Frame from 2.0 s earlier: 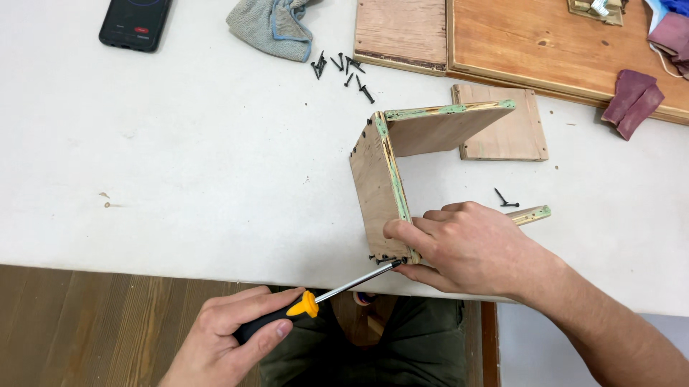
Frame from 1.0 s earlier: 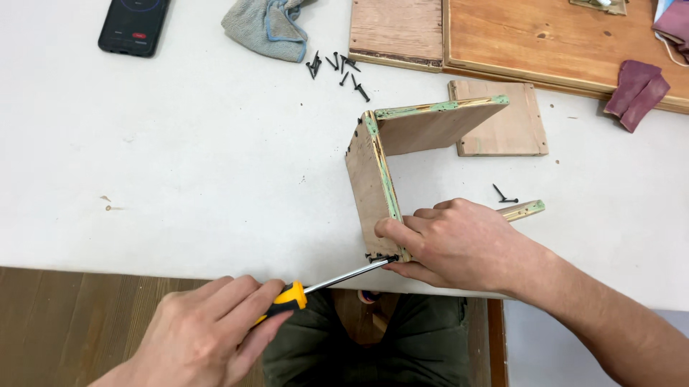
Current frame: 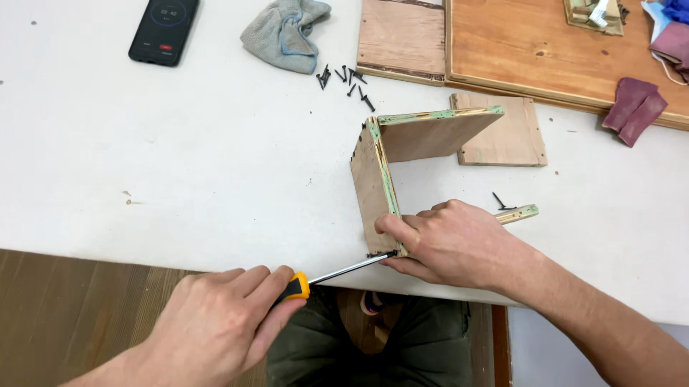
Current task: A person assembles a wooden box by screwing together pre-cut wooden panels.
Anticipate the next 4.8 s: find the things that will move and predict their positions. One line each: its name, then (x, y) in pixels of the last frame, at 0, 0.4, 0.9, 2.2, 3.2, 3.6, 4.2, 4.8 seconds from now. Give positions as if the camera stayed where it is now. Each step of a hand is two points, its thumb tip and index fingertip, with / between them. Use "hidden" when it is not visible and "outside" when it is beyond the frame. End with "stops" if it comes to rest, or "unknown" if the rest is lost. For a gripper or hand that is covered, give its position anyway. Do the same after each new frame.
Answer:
yellow and black screwdriver: (298, 285) (296, 275) (299, 281) (296, 271) (269, 279) (277, 292) (280, 287) (281, 280)
left hand: (299, 303)/(284, 279) (300, 295)/(285, 270) (310, 296)/(285, 269) (297, 286)/(284, 272) (258, 294)/(260, 259) (255, 310)/(271, 292) (261, 300)/(275, 286) (262, 289)/(280, 284)
right hand: (392, 262)/(397, 230) (387, 258)/(397, 227) (388, 261)/(395, 227) (385, 258)/(399, 228) (385, 258)/(392, 224) (397, 258)/(377, 212) (386, 259)/(399, 225) (390, 259)/(400, 225)

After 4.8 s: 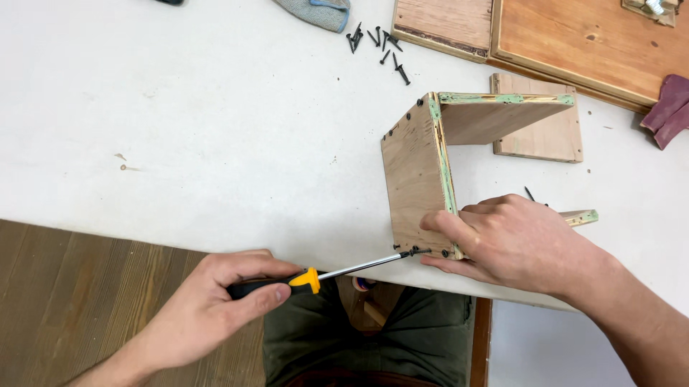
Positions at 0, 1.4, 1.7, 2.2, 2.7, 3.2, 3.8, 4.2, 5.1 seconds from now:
yellow and black screwdriver: (309, 279) (312, 276) (316, 282) (318, 282) (319, 288) (312, 287) (311, 277) (319, 264) (316, 276)
left hand: (289, 290)/(306, 284) (310, 291)/(294, 269) (320, 281)/(288, 320) (328, 286)/(294, 323) (315, 295)/(298, 318) (322, 302)/(275, 321) (317, 298)/(292, 285) (319, 281)/(304, 254) (331, 302)/(283, 300)

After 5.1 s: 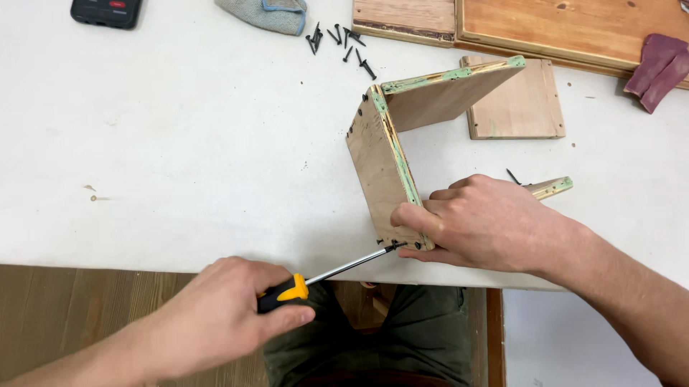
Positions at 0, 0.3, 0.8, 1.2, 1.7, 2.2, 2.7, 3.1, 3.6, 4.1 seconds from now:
left hand: (313, 312)/(264, 315) (305, 290)/(310, 319) (305, 300)/(272, 331) (293, 282)/(266, 286) (300, 302)/(275, 332) (303, 288)/(272, 326) (312, 300)/(277, 298) (302, 306)/(280, 314) (296, 293)/(291, 323) (319, 312)/(288, 320)
right hand: (404, 258)/(417, 220) (401, 259)/(415, 221) (402, 261)/(417, 227) (401, 263)/(420, 228) (401, 261)/(412, 227) (404, 257)/(413, 221) (406, 258)/(410, 222) (427, 241)/(407, 223) (428, 236)/(405, 219) (424, 245)/(406, 220)

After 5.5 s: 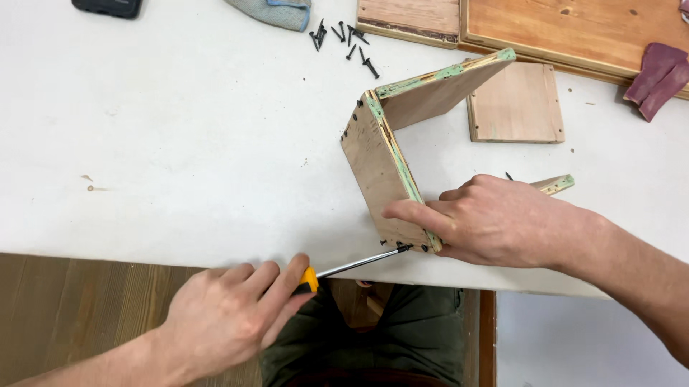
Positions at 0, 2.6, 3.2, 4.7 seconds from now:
yellow and black screwdriver: (308, 279) (336, 305) (340, 300) (335, 299)
left hand: (312, 298)/(301, 260) (333, 294)/(329, 334) (341, 301)/(338, 325) (340, 304)/(353, 320)
right hand: (443, 241)/(396, 209) (423, 252)/(429, 226) (424, 250)/(432, 225) (425, 243)/(431, 226)

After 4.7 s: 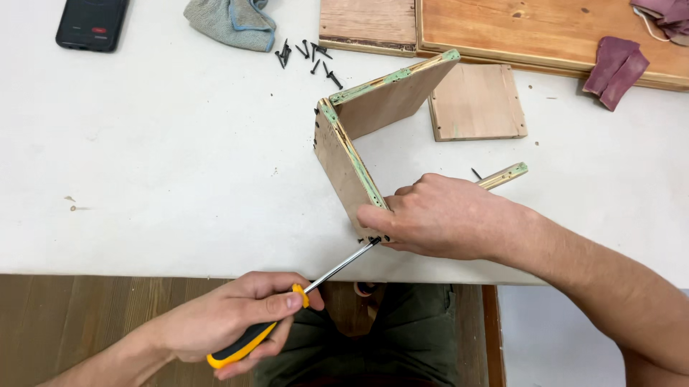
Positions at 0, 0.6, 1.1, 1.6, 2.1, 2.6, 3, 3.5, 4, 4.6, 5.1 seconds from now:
yellow and black screwdriver: (299, 296) (295, 297) (295, 294) (288, 280) (290, 285) (289, 279) (292, 282) (302, 281) (304, 297) (311, 296) (311, 299)
three-sided plywood box assembly: (362, 168) (362, 169) (361, 167) (360, 168) (360, 168) (360, 169) (361, 169) (368, 164) (371, 177) stops
left hand: (302, 299)/(319, 315) (285, 312)/(293, 286) (288, 305)/(303, 287) (287, 295)/(281, 302) (278, 297)/(271, 311) (280, 304)/(284, 295) (280, 294)/(286, 293) (295, 300)/(284, 282) (295, 310)/(298, 301) (302, 308)/(305, 301) (303, 310)/(306, 304)
right hand: (387, 238)/(390, 221) (385, 245)/(390, 222) (387, 244)/(394, 223) (386, 245)/(391, 223) (385, 242)/(389, 223) (386, 243)/(390, 223) (386, 243)/(391, 224) (392, 239)/(403, 215) (400, 246)/(407, 228) stops

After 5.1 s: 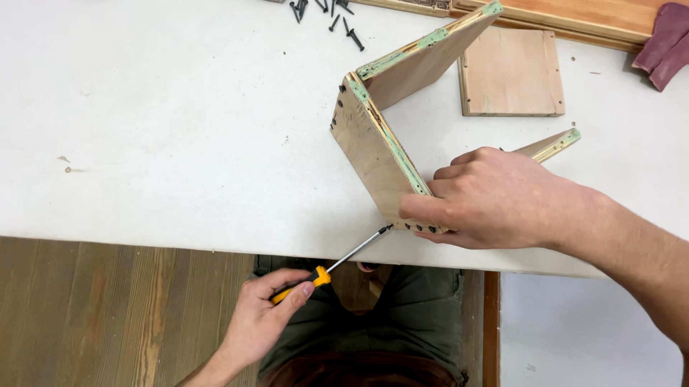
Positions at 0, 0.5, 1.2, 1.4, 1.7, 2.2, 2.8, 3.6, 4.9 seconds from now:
yellow and black screwdriver: (320, 276) (320, 277) (321, 279) (329, 279) (331, 272) (329, 269) (330, 267) (340, 283) (339, 282)
three-sided plywood box assembly: (392, 153) (391, 153) (395, 151) (399, 146) (401, 146) (401, 146) (403, 144) (402, 154) (396, 157)
left hand: (311, 288)/(314, 281) (310, 288)/(314, 280) (307, 290)/(313, 286) (309, 288)/(332, 303) (323, 292)/(322, 272) (322, 288)/(321, 278) (324, 291)/(324, 268) (330, 294)/(333, 273) (327, 287)/(348, 273)
right hand: (426, 227)/(427, 209) (423, 228)/(431, 208) (424, 229)/(431, 206) (426, 228)/(433, 203) (429, 224)/(437, 202) (431, 222)/(439, 200) (430, 220)/(436, 199) (434, 223)/(425, 206) (435, 230)/(430, 211)

